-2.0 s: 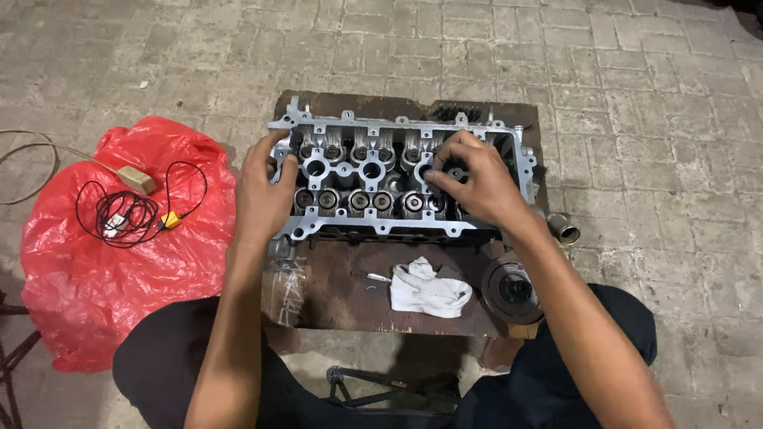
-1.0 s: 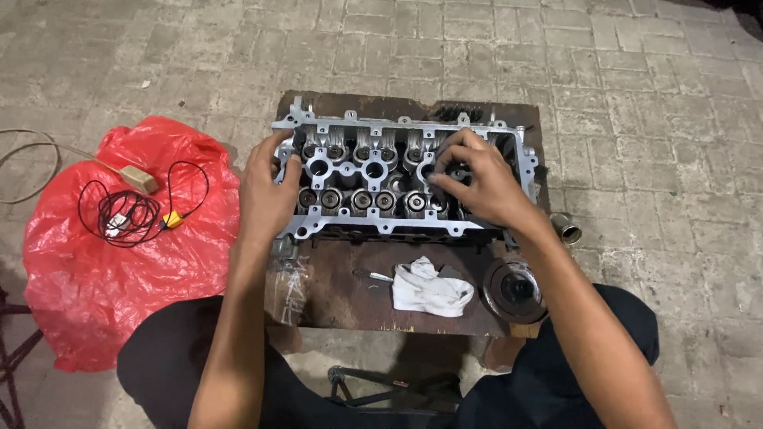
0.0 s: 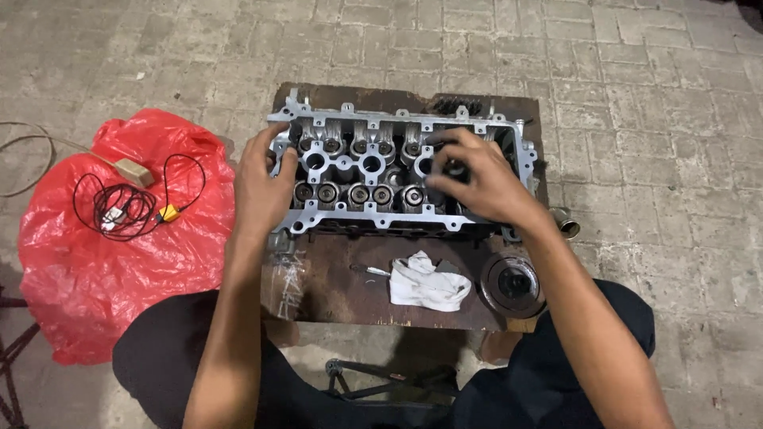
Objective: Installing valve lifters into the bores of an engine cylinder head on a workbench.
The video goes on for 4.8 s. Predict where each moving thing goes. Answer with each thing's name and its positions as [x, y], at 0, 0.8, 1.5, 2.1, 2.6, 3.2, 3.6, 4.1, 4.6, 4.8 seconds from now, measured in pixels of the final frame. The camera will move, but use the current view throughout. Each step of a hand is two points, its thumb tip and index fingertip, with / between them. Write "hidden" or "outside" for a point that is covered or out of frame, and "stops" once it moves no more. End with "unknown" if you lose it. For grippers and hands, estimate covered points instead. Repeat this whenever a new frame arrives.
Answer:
small dark gray abrasive pad: [433, 174] [486, 124] [430, 169] [421, 167] stops
right hand: [428, 182]/[434, 178] [491, 113]/[489, 115] [436, 180]/[432, 173] [426, 177]/[422, 162] [435, 180]/[428, 155] [435, 178]/[424, 153] [429, 179]/[424, 150] [427, 176]/[420, 149] stops

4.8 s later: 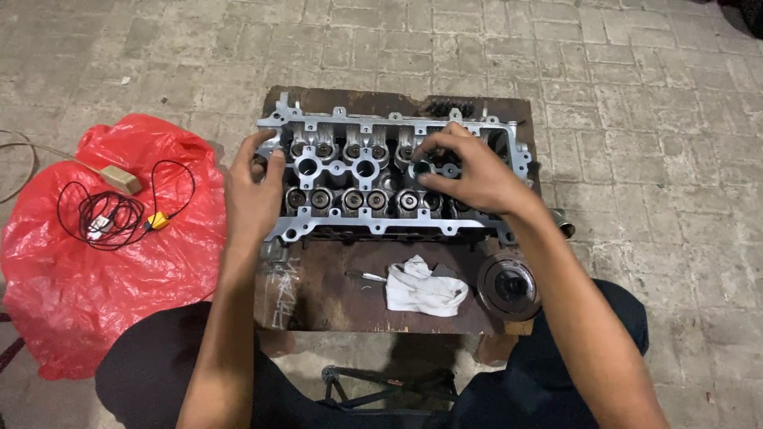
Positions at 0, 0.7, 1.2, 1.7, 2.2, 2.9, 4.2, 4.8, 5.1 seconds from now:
right hand: [422, 183]/[414, 159] [423, 187]/[423, 177] [422, 178]/[425, 174] [421, 184]/[428, 181] [429, 189]/[429, 179] [424, 189]/[424, 170] [431, 186]/[426, 170] [432, 179]/[427, 163] [417, 180]/[422, 158]

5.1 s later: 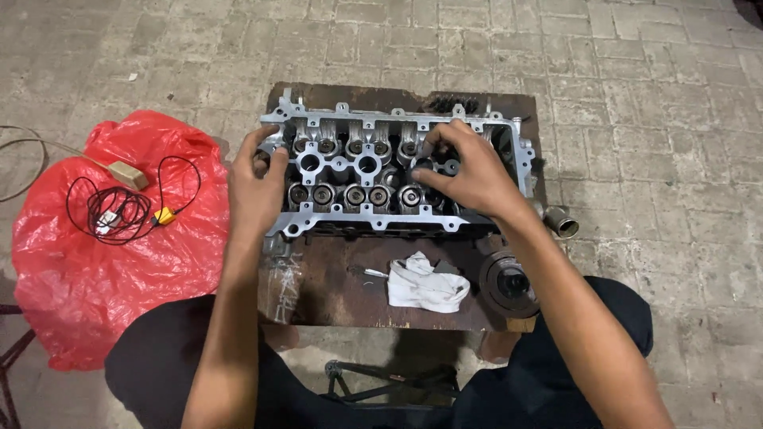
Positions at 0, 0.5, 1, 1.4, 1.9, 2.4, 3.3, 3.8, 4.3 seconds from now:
small dark gray abrasive pad: [418, 167] [419, 166] [461, 142] [427, 178] [426, 179] [424, 171] [424, 169] [425, 165] [428, 179]
left hand: [281, 154]/[278, 132] [282, 155]/[278, 132] [282, 153]/[277, 130] [285, 154]/[275, 126] [282, 155]/[272, 129] [282, 153]/[272, 125] [281, 154]/[267, 123] stops
right hand: [419, 175]/[425, 153] [418, 178]/[426, 157] [457, 136]/[468, 131] [431, 185]/[424, 172] [426, 185]/[426, 180] [427, 181]/[427, 176] [430, 177]/[428, 172] [427, 173]/[427, 168] [427, 186]/[423, 179]

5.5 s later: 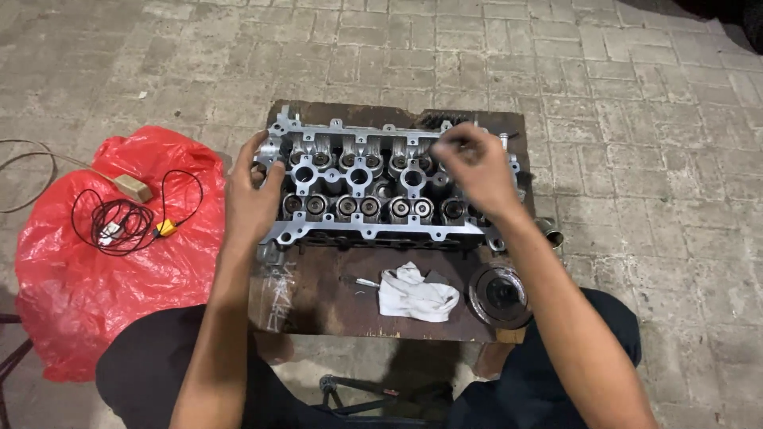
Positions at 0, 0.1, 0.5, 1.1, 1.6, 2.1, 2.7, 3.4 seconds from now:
small dark gray abrasive pad: [439, 149] [471, 130] [464, 143] [423, 177] [429, 171] [424, 179] [425, 179] [439, 160]
right hand: [433, 152]/[436, 143] [474, 126]/[473, 117] [460, 148]/[461, 135] [426, 184]/[424, 173] [431, 177]/[429, 170] [427, 189]/[425, 181] [429, 184]/[428, 174] [439, 169]/[437, 145]

